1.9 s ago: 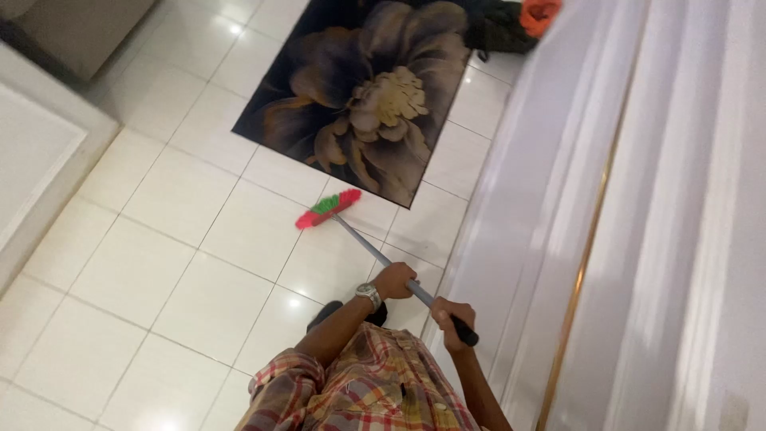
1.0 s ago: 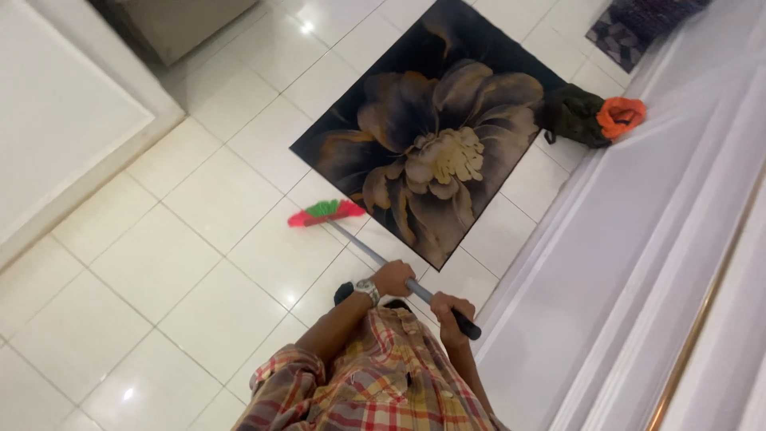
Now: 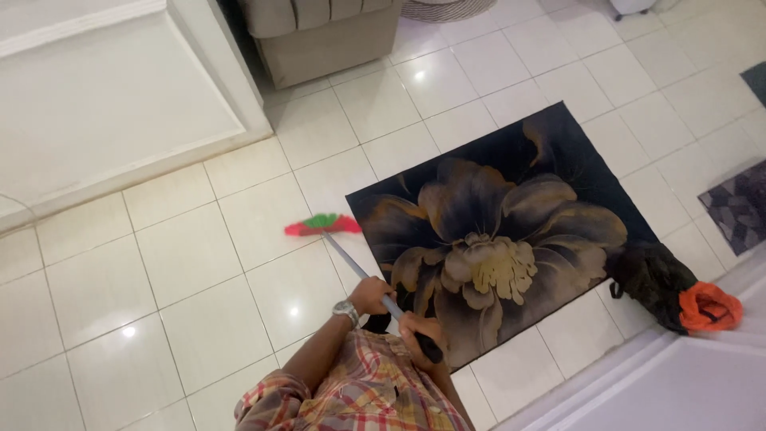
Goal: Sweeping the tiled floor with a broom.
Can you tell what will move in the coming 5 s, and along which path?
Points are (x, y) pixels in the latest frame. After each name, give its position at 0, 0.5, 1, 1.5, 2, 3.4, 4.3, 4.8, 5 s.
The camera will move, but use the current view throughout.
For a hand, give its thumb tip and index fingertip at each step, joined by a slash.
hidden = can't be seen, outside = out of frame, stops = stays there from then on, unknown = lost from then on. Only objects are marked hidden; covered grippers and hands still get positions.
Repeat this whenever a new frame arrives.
broom with red and green bristles and gray handle: (356, 267) (340, 215) (300, 160) (258, 121) (252, 73) (103, 122) outside outside outside
left hand: (392, 300)/(388, 300) (386, 245)/(378, 250) (357, 189)/(346, 195) (313, 141)/(307, 150) (320, 96)/(320, 97) (176, 108)/(179, 119) (48, 130)/(53, 142) outside outside
right hand: (400, 328)/(409, 333) (392, 258)/(402, 266) (349, 180)/(365, 186) (297, 122)/(313, 128) (300, 11)/(318, 24) (126, 55)/(149, 61) outside outside outside

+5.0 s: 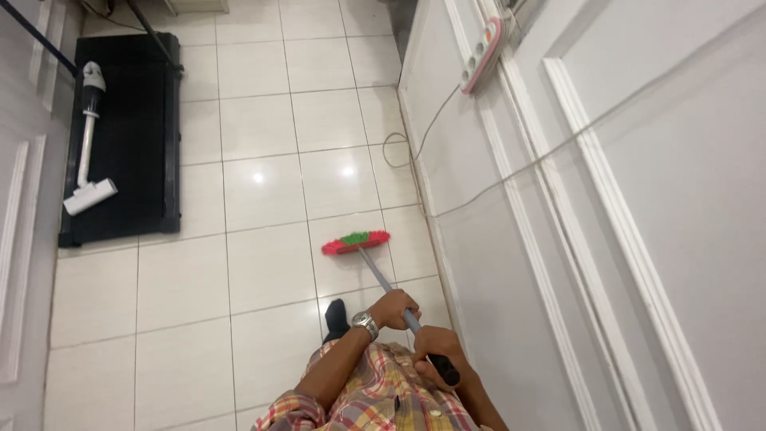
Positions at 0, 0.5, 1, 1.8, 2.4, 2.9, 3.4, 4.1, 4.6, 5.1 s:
broom with red and green bristles and gray handle: (382, 279) (344, 222) (358, 138) (355, 55) (339, 3) outside outside outside outside outside
left hand: (418, 316)/(402, 318) (373, 272)/(362, 271) (388, 188)/(375, 189) (380, 102)/(369, 104) (360, 54)/(351, 54) (368, 22)/(360, 23) outside outside outside outside
right hand: (414, 363)/(422, 362) (354, 292)/(361, 296) (379, 171)/(381, 177) (367, 54)/(372, 62) outside/(344, 8) outside outside outside outside outside

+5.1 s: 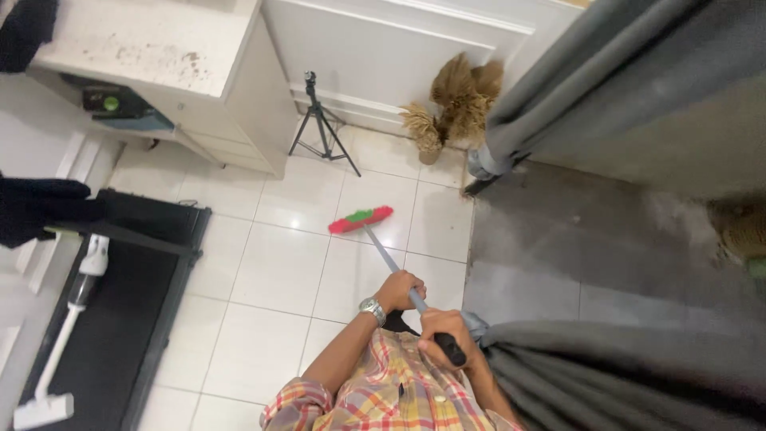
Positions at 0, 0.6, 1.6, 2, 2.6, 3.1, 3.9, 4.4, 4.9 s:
broom with red and green bristles and gray handle: (390, 262) (393, 224) (295, 174) (233, 171) (201, 129) (198, 166) (160, 256) (140, 316) (65, 360)
left hand: (422, 292)/(414, 295) (430, 245)/(423, 251) (352, 180)/(345, 190) (294, 164)/(290, 179) (257, 114)/(259, 129) (234, 138)/(241, 148) (194, 212)/(202, 223) (179, 266)/(188, 274) (105, 299)/(120, 307)
right hand: (417, 342)/(427, 343) (449, 271)/(451, 268) (348, 180)/(355, 178) (274, 149)/(286, 152) (232, 62)/(241, 65) (214, 75)/(218, 80) (164, 172)/(172, 175) (154, 245)/(156, 244) (32, 287)/(45, 283)

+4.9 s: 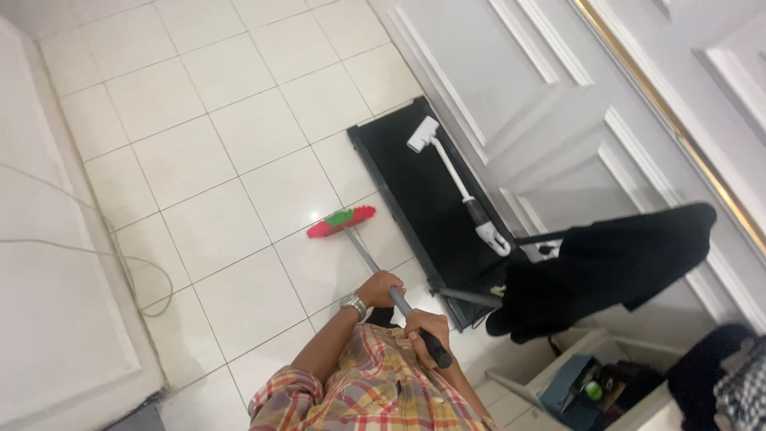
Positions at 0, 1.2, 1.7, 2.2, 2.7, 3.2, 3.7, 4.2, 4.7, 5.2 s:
broom with red and green bristles and gray handle: (370, 262) (314, 163) (285, 124) (281, 60) (292, 23) outside outside outside outside outside
left hand: (404, 292)/(390, 294) (356, 200)/(342, 204) (330, 163)/(316, 166) (325, 113)/(316, 113) (329, 79)/(322, 78) (311, 45)/(309, 42) (313, 38)/(312, 37) (323, 23)/(323, 22) outside outside
right hand: (410, 333)/(410, 335) (339, 203)/(337, 204) (303, 145)/(310, 156) (305, 67)/(311, 77) (309, 23)/(311, 32) outside outside outside outside outside

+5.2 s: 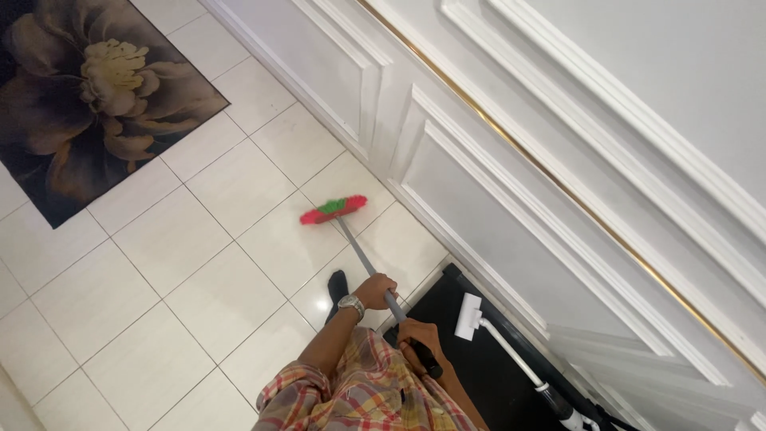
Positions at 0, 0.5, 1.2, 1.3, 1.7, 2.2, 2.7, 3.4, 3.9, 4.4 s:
broom with red and green bristles and gray handle: (366, 263) (336, 202) (329, 143) (339, 135) (348, 111) (319, 92) (264, 72) (214, 26) outside outside
left hand: (397, 295)/(385, 296) (375, 234)/(363, 235) (369, 172)/(358, 173) (379, 164)/(368, 166) (386, 146)/(384, 145) (360, 124)/(353, 128) (318, 103)/(309, 108) (267, 37)/(264, 42) outside outside
right hand: (401, 342)/(402, 343) (368, 252)/(369, 252) (368, 159)/(369, 166) (383, 138)/(383, 150) (410, 96)/(406, 109) (368, 84)/(368, 99) (303, 60)/(308, 72) outside outside outside

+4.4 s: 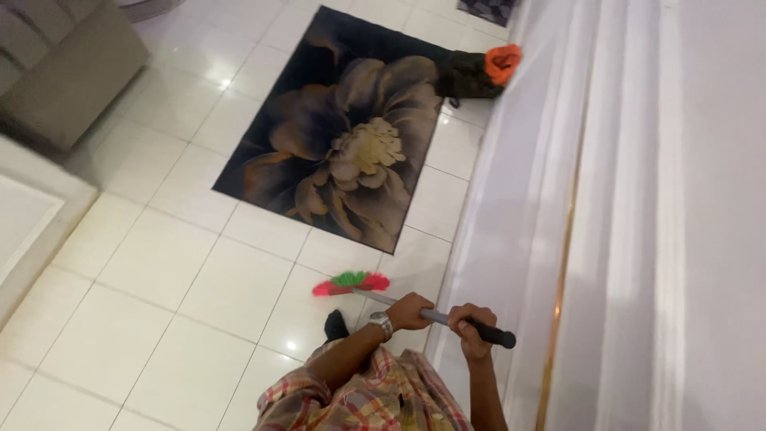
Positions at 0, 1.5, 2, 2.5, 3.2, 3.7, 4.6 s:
broom with red and green bristles and gray handle: (387, 300) (324, 222) (315, 219) (252, 211) (190, 217) (155, 176) (110, 146)
left hand: (432, 319)/(425, 316) (358, 224)/(355, 236) (352, 222)/(349, 234) (300, 209)/(299, 221) (249, 217)/(246, 228) (218, 177)/(216, 190) (176, 148)/(177, 159)
right hand: (462, 325)/(454, 325) (403, 244)/(407, 240) (385, 232)/(392, 229) (307, 213)/(315, 214) (243, 233)/(255, 230) (200, 166)/(214, 167) (159, 115)/(168, 116)

